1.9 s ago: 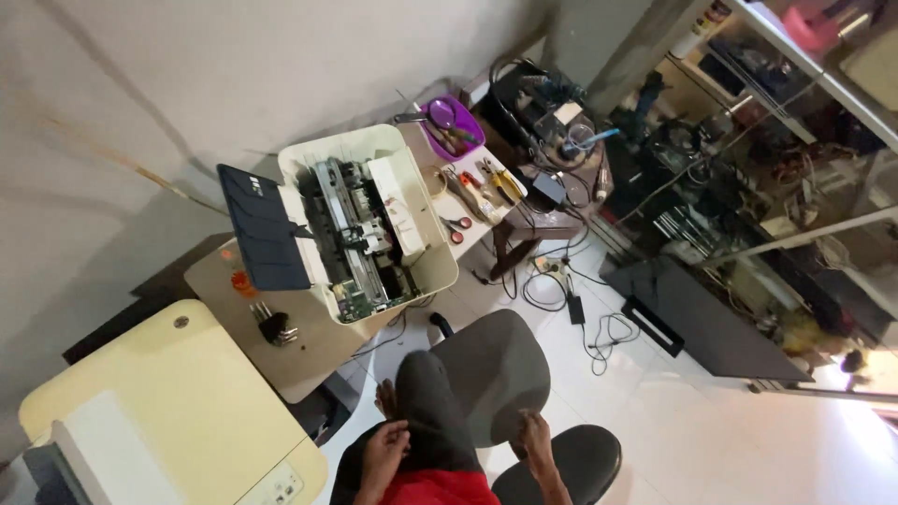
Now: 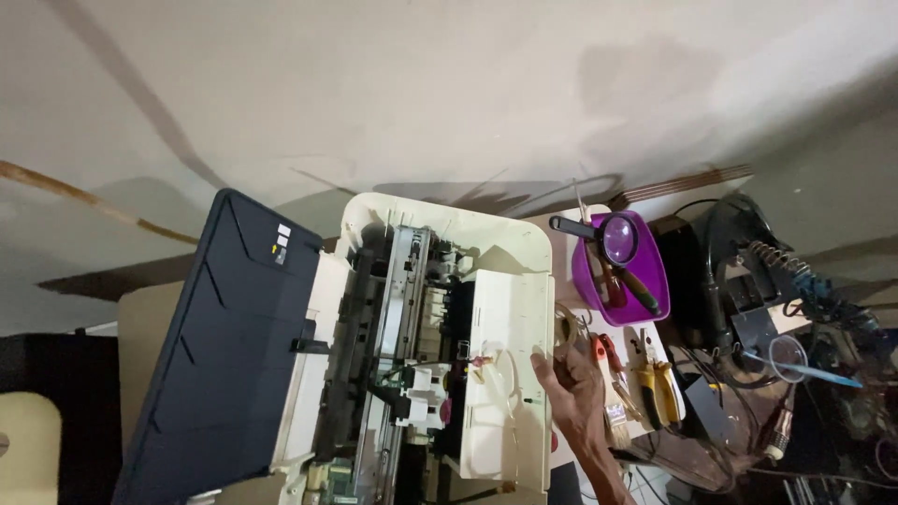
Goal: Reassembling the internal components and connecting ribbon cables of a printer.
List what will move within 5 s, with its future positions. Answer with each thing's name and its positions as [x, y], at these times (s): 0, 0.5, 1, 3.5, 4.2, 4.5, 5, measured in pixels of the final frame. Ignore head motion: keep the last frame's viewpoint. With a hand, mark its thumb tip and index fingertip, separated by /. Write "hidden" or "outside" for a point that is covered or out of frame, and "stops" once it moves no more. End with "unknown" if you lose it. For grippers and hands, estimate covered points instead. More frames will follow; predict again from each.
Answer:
open white printer with dark paper tray: [421, 362] [414, 364] [400, 313] [425, 417] stops
right hand: [539, 357]/[557, 385] [538, 358]/[554, 384] [497, 481]/[495, 457] outside [517, 498]/[487, 494] outside outside

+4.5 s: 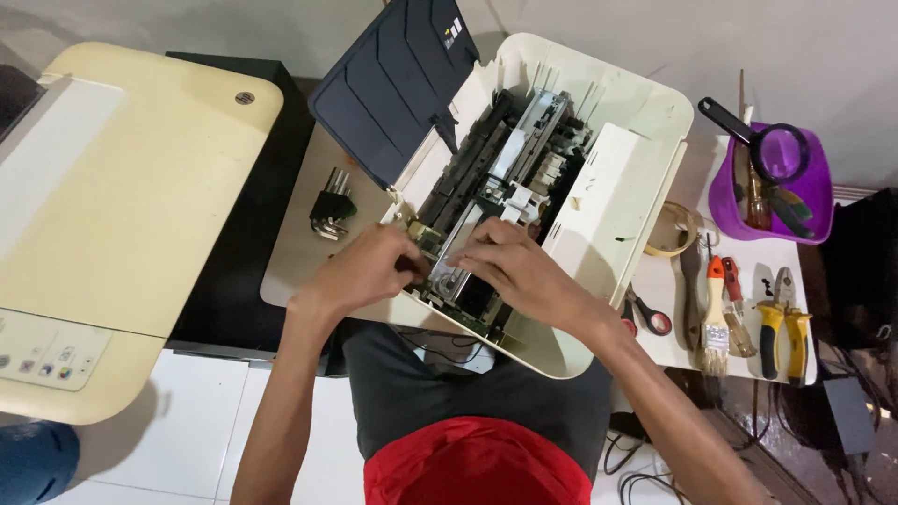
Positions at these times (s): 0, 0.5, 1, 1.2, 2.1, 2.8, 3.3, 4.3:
left hand: [413, 276]/[423, 274] [427, 273]/[431, 274] [425, 252]/[439, 249] [427, 259]/[441, 258] [436, 281]/[432, 287] [427, 285]/[432, 288] [423, 280]/[411, 285] [424, 285]/[420, 285]
right hand: [462, 262]/[452, 263] [434, 256]/[434, 244] [441, 250]/[442, 236] [442, 250]/[440, 234] [443, 270]/[453, 265] [442, 270]/[452, 272] [445, 271]/[436, 271] [448, 266]/[444, 272]

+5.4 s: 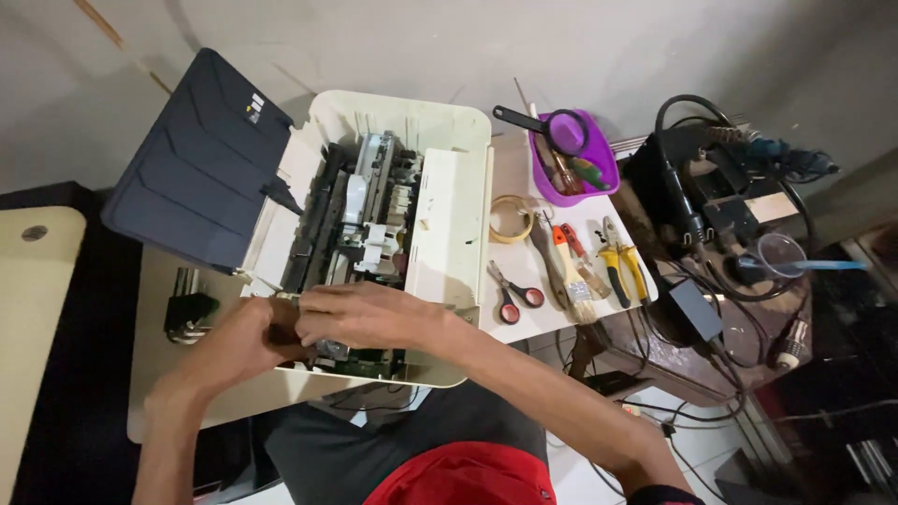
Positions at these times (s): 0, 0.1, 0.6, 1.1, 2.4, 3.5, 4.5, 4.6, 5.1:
left hand: [311, 353]/[297, 359] [314, 356]/[303, 358] [308, 352]/[318, 350] [311, 350]/[302, 347] [303, 345]/[306, 341] [313, 342]/[304, 346] [307, 345]/[312, 344] [306, 346]/[311, 344] [305, 342]/[304, 345]
right hand: [317, 327]/[300, 328] [315, 334]/[298, 331] [312, 332]/[306, 338] [308, 335]/[300, 330] [317, 328]/[302, 328] [307, 335]/[320, 332] [303, 343]/[293, 344] [303, 344]/[293, 345] [300, 359]/[277, 358]

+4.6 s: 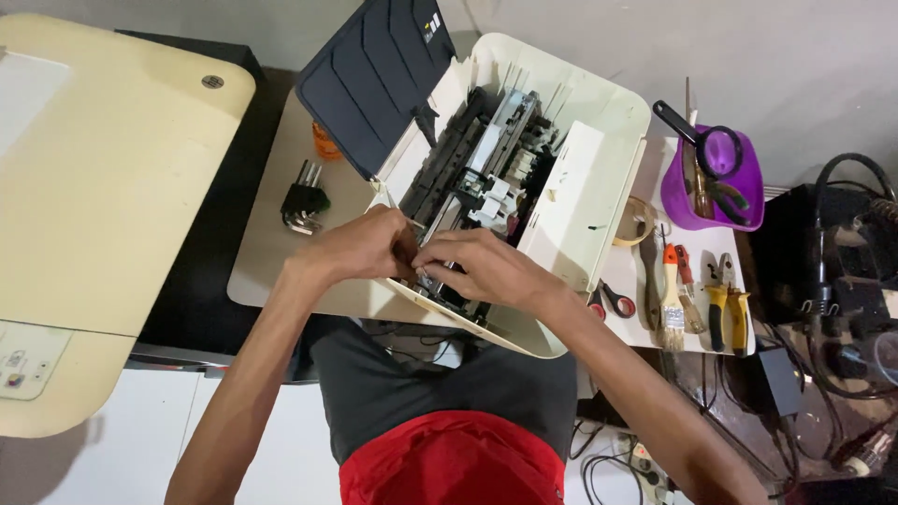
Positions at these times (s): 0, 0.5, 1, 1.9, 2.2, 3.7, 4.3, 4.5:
left hand: [413, 275]/[417, 274] [414, 271]/[410, 273] [416, 279]/[417, 279] [413, 252]/[415, 244] [408, 257]/[414, 243] [417, 264]/[406, 273] [405, 272]/[397, 277] [417, 283]/[407, 282]

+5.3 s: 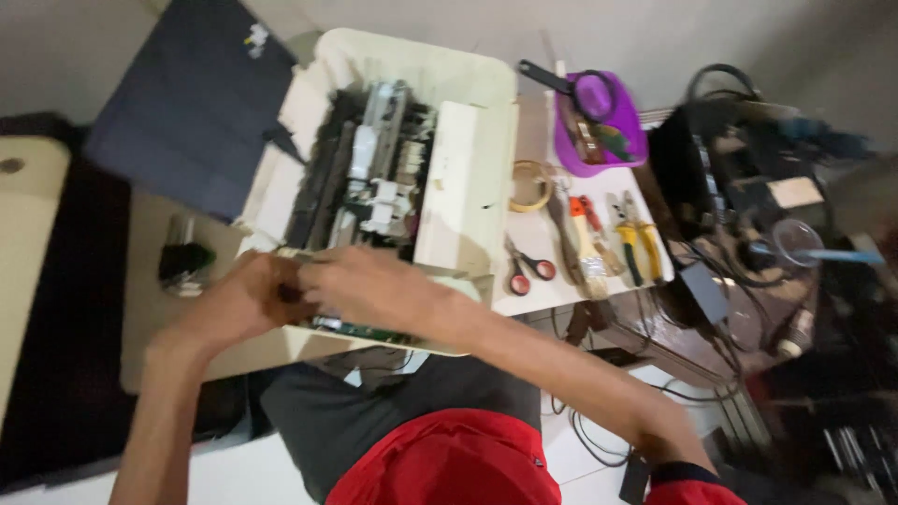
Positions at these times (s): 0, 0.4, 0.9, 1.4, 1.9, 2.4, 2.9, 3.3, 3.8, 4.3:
left hand: [317, 308]/[300, 309] [297, 304]/[288, 315] [304, 289]/[300, 280] [294, 293]/[304, 284] [302, 305]/[295, 317] [294, 308]/[287, 316] [292, 309]/[287, 312] [288, 310]/[288, 312] [298, 309]/[289, 314] [291, 305]/[281, 316]
right hand: [311, 292]/[310, 293] [342, 300]/[305, 305] [327, 294]/[279, 298] [317, 302]/[293, 304] [308, 290]/[307, 283] [304, 289]/[307, 284] [297, 281]/[308, 283] [303, 294]/[290, 295] [308, 302]/[280, 308] [321, 297]/[278, 307]

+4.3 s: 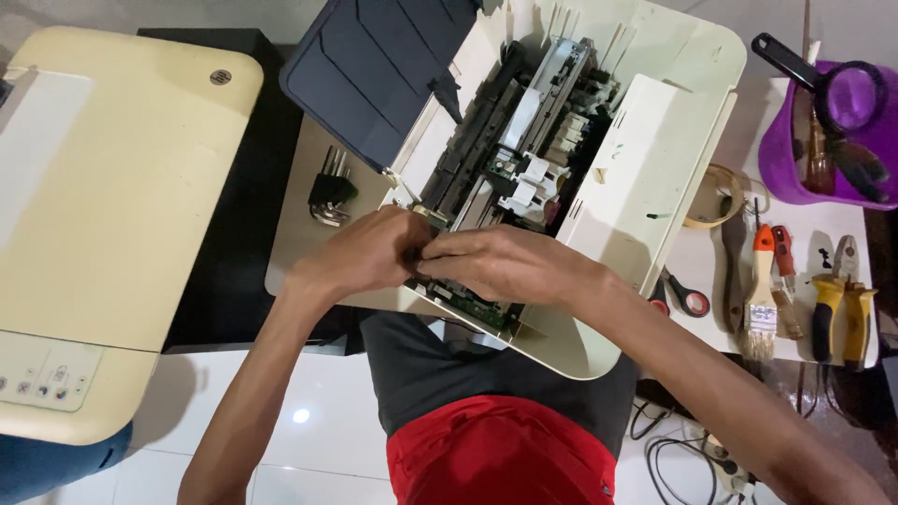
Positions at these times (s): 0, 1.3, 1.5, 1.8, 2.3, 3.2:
left hand: [418, 265]/[407, 273] [433, 272]/[437, 275] [432, 273]/[438, 273] [432, 279]/[437, 275] [434, 261]/[445, 260] [446, 240]/[451, 196]
right hand: [451, 271]/[410, 271] [475, 245]/[470, 241] [469, 249]/[472, 238] [479, 244]/[478, 232] [499, 224]/[493, 214] [458, 241]/[446, 236]

